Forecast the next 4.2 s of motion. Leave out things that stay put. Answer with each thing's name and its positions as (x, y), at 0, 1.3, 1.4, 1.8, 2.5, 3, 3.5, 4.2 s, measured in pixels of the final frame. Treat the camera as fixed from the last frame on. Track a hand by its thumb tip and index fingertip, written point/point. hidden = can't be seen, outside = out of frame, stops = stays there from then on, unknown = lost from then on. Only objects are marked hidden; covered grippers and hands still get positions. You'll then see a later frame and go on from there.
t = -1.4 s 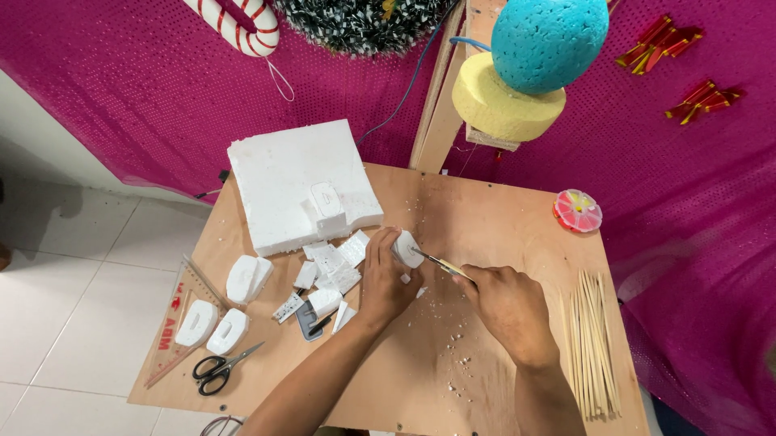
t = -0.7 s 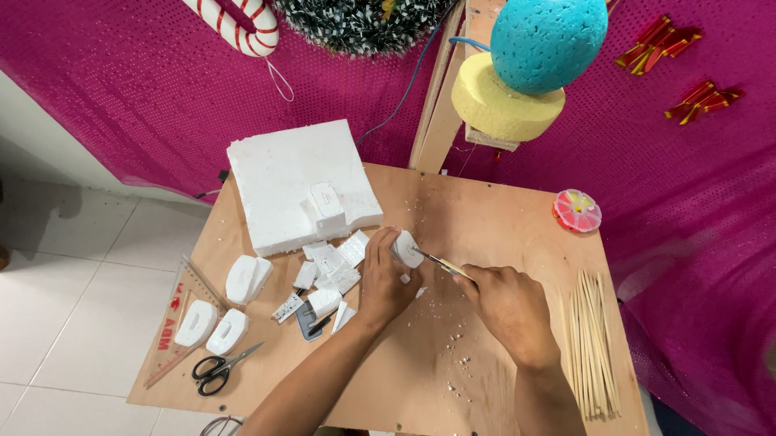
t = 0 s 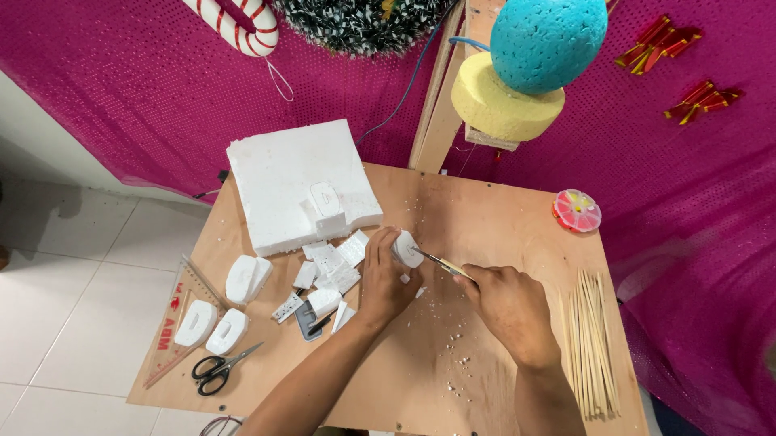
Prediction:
left hand: (411, 268)/(398, 233) (409, 268)/(402, 234) (409, 268)/(403, 234) (409, 268)/(404, 235) (409, 270)/(410, 237) (408, 269)/(412, 238) (408, 269)/(413, 237) (374, 236)/(402, 231)

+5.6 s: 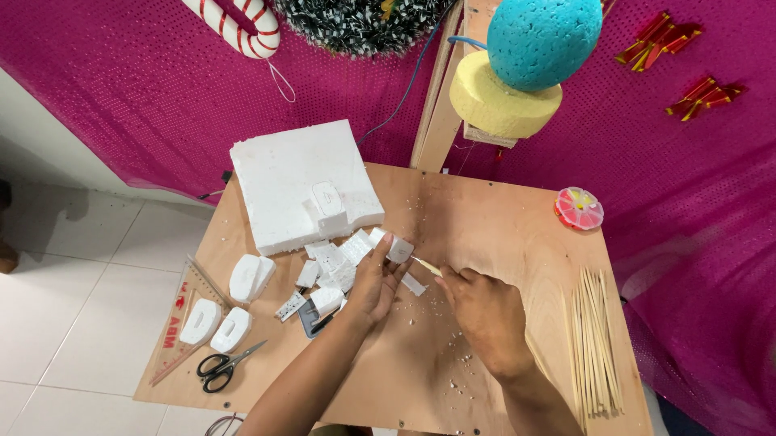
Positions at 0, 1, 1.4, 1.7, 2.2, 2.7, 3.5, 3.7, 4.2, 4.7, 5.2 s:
small rounded white foam block: (394, 247) (394, 248) (394, 247) (395, 246) (379, 238) (380, 240) (390, 243) (400, 250) (418, 263) (467, 263) (504, 239)
yellow and black utility knife: (434, 269) (433, 270) (433, 270) (432, 271) (477, 277) (525, 251) (513, 257) (516, 267) stops
left hand: (389, 235)/(401, 235) (388, 235)/(403, 239) (390, 237)/(404, 239) (392, 237)/(403, 239) (365, 227)/(381, 228) (353, 230)/(396, 230) (381, 243)/(385, 227) (391, 250)/(397, 234) (410, 263)/(409, 251) (432, 282)/(437, 285) (474, 433)/outside
right hand: (442, 282)/(449, 277) (439, 284)/(447, 275) (438, 284)/(445, 274) (438, 284)/(447, 279) (475, 288)/(484, 282) (536, 262)/(530, 257) (517, 265)/(515, 261) (518, 266)/(515, 261) (477, 289)/(476, 236) (473, 289)/(473, 243) (503, 262)/(510, 228)

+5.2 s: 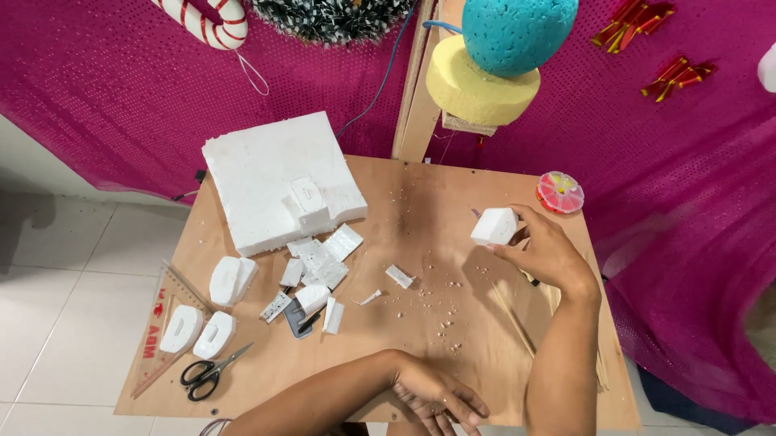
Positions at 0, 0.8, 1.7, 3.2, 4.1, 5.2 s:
small rounded white foam block: (495, 226) (495, 224) (446, 236) (428, 219) stops
left hand: (472, 421)/(488, 422) (461, 327)/(466, 323) (441, 303)/(445, 300) (405, 241)/(405, 231) (404, 246)/(396, 210) (402, 247)/(403, 217)
right hand: (494, 250)/(500, 215) (492, 249)/(504, 209) (445, 255)/(451, 220) (435, 235)/(441, 206) stops

